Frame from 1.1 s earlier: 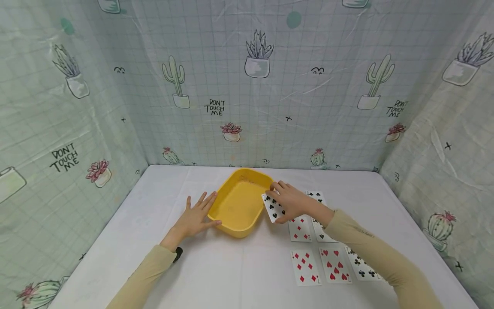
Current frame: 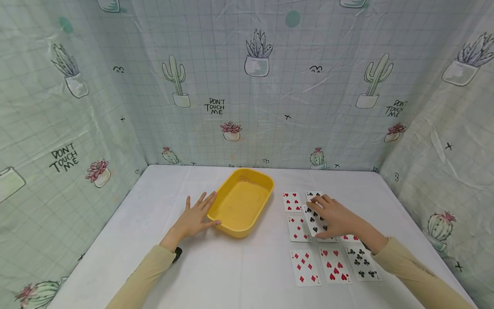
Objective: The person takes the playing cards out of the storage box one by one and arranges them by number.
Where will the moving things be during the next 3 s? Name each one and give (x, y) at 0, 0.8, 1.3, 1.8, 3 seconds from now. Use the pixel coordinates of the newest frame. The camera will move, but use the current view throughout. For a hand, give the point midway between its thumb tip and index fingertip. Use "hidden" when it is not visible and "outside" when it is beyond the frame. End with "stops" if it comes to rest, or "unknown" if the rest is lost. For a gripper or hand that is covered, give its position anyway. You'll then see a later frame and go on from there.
black spades playing card: (316, 221) (343, 237) (361, 247) (379, 254) (387, 257)
right hand: (310, 221) (336, 236) (356, 247) (372, 255) (381, 260)

